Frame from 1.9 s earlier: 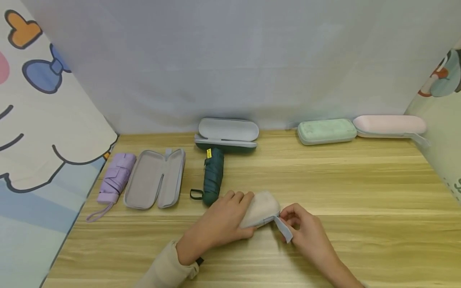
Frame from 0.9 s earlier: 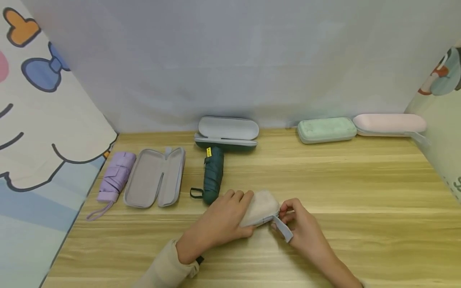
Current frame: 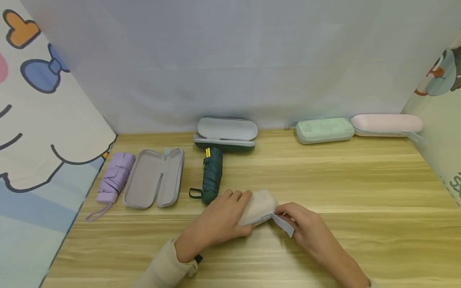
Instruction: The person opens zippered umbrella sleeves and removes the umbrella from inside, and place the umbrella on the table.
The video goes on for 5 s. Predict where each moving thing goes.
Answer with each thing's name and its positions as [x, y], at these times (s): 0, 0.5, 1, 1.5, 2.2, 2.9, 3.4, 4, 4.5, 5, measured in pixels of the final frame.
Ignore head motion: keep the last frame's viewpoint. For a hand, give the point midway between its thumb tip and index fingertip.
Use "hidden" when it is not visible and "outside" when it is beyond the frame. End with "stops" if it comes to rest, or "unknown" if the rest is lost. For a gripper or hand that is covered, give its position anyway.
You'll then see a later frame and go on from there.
beige zippered umbrella case: [243, 214] [243, 214] [244, 216] [248, 221] [253, 233] [257, 250] stops
left hand: [248, 205] [248, 205] [249, 208] [252, 216] [257, 232] [261, 252] [263, 248] [265, 247] [270, 256] [268, 259]
right hand: [274, 212] [273, 213] [280, 208] [280, 207] [277, 210] [277, 229] [277, 228] [271, 224] [257, 220] [251, 215]

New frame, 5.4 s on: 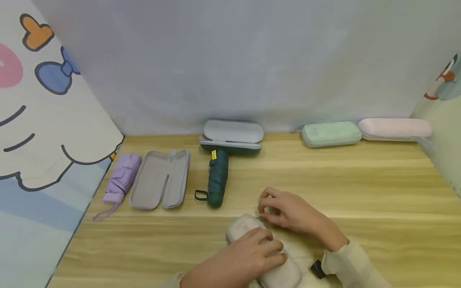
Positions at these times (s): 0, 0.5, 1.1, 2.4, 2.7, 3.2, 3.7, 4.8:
beige zippered umbrella case: [263, 252] [258, 250] [250, 235] [257, 239] [257, 241] [255, 241] [255, 248] [257, 248]
left hand: [276, 269] [273, 264] [259, 244] [254, 254] [254, 258] [244, 256] [242, 261] [265, 265]
right hand: [258, 213] [269, 212] [275, 214] [279, 207] [278, 207] [279, 213] [274, 220] [263, 222]

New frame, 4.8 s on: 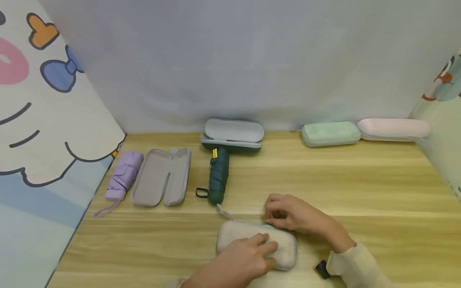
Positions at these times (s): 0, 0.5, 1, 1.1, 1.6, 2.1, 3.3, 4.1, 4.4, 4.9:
beige zippered umbrella case: [256, 245] [257, 245] [256, 246] [256, 245] [256, 245] [256, 245] [258, 241] [268, 237] [272, 233] [275, 231]
cream folded umbrella: hidden hidden hidden hidden hidden hidden [260, 255] [265, 251] [273, 245] [275, 245]
left hand: [265, 262] [275, 261] [276, 260] [276, 266] [278, 258] [276, 259] [246, 232] [249, 232] [263, 240] [275, 238]
right hand: [263, 219] [255, 216] [249, 216] [248, 217] [246, 216] [241, 217] [271, 231] [287, 212] [291, 206] [294, 202]

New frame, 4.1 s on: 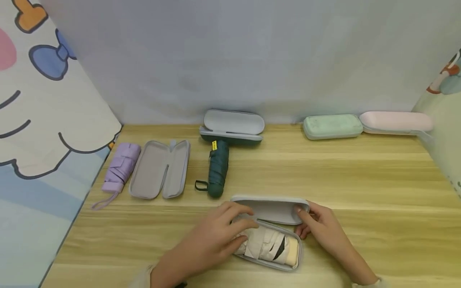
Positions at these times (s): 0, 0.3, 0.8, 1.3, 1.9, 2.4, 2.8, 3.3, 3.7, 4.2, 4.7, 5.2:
beige zippered umbrella case: [268, 231] [272, 227] [275, 225] [275, 229] [278, 226] [289, 223] [303, 221] [305, 223] [306, 224] [305, 223] [307, 218] [315, 185]
cream folded umbrella: [265, 245] [273, 239] [275, 239] [276, 241] [278, 245] [283, 241] [274, 207] [275, 168] [268, 162] [253, 172] [245, 172] [246, 174]
left hand: [249, 226] [263, 234] [275, 233] [275, 234] [275, 238] [278, 233] [267, 200] [266, 166] [263, 161] [252, 167] [248, 163] [249, 165]
right hand: [287, 206] [291, 200] [294, 196] [294, 198] [295, 196] [306, 195] [317, 193] [318, 193] [317, 194] [317, 193] [322, 190] [335, 180]

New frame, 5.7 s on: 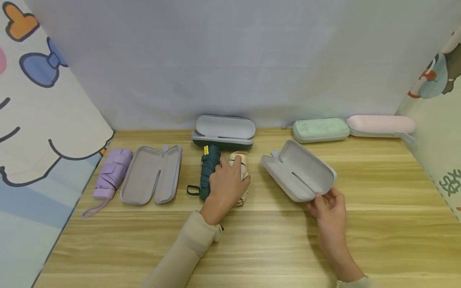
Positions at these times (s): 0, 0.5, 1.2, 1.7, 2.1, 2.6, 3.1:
left hand: [241, 169] [273, 185] [267, 187] [266, 186] [267, 178] [264, 177] [263, 176]
right hand: [311, 187] [300, 191] [315, 185] [318, 145] [311, 134] [309, 131] [309, 126]

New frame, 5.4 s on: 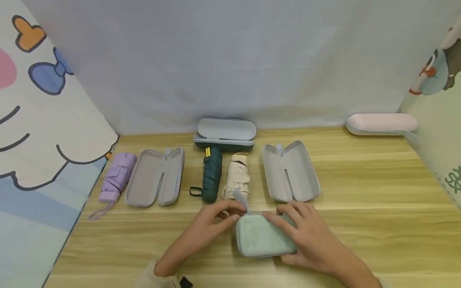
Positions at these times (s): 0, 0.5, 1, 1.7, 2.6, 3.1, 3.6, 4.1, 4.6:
mint green zippered umbrella case: [273, 234] [268, 254] [268, 250] [268, 248] stops
left hand: [240, 209] [235, 229] [234, 228] [233, 227] [236, 228] [236, 226] [236, 227] [236, 228] [230, 230]
right hand: [267, 229] [258, 246] [258, 245] [261, 241] [262, 241] [262, 240] stops

